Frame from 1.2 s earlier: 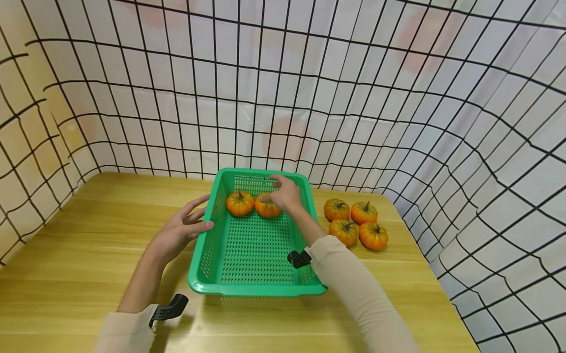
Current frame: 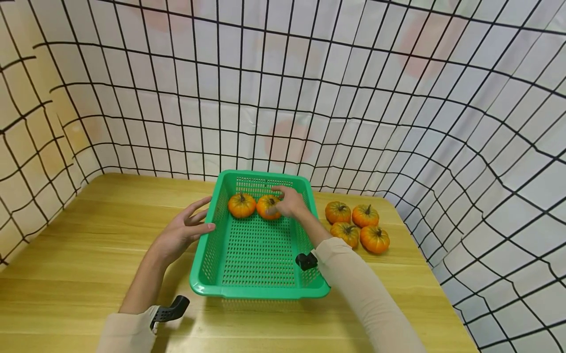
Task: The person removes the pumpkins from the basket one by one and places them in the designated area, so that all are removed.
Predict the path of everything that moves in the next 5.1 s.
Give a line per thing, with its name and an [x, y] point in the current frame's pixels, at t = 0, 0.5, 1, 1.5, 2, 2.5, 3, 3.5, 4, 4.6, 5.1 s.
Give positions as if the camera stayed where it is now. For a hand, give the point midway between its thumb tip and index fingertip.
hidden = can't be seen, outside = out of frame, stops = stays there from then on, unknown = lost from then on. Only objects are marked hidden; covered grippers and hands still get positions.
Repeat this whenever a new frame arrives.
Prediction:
small orange pumpkin: [270, 208] [270, 208] [270, 207] [270, 208] [270, 208] [270, 207] [270, 204] [270, 199] [270, 191] [276, 185] [292, 188]
right hand: [273, 200] [272, 201] [271, 202] [271, 203] [271, 203] [271, 202] [271, 200] [271, 195] [271, 188] [278, 181] [291, 185]

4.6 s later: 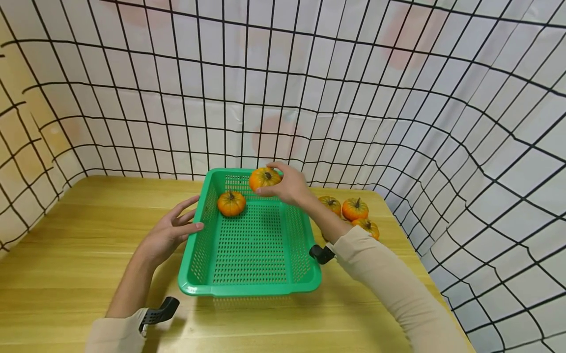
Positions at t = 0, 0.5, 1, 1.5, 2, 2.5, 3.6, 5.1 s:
small orange pumpkin: [264, 181] [281, 184] [299, 190] [317, 199] [327, 211] [336, 229] [344, 253] [344, 255]
right hand: [266, 178] [280, 181] [299, 187] [318, 194] [327, 207] [334, 226] [343, 251] [344, 254]

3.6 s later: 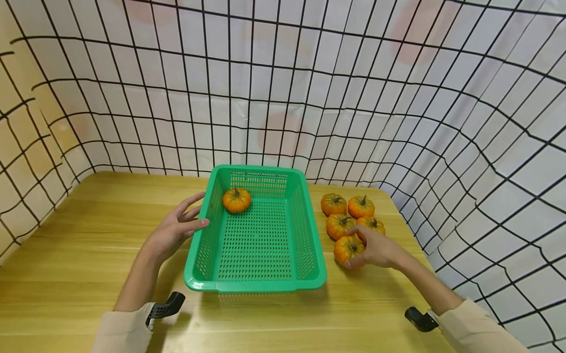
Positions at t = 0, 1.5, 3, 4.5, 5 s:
right hand: [349, 249] [349, 252] [346, 231] [291, 182] [265, 179]

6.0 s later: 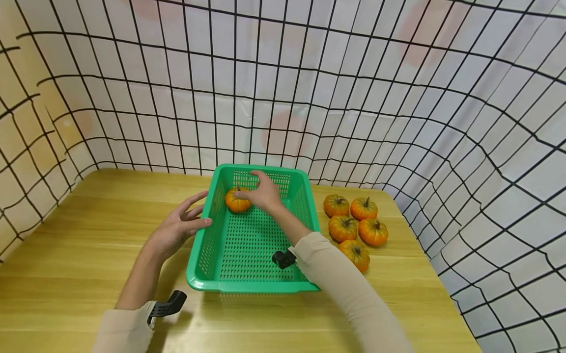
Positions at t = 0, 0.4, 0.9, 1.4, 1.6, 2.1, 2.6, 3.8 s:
right hand: [248, 181] [247, 185] [245, 191] [244, 193] [244, 194] [244, 196] [243, 197] [245, 192]

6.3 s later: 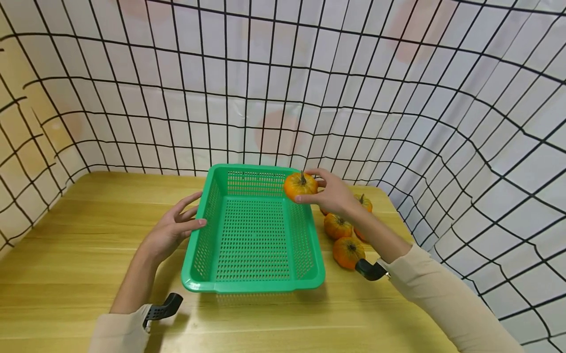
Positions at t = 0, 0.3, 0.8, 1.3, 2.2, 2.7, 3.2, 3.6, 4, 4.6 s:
small orange pumpkin: [301, 187] [313, 193] [336, 204] [356, 213] [380, 234] [382, 249] [381, 255] stops
right hand: [304, 185] [316, 190] [339, 201] [359, 211] [381, 229] [385, 244] [384, 250] stops

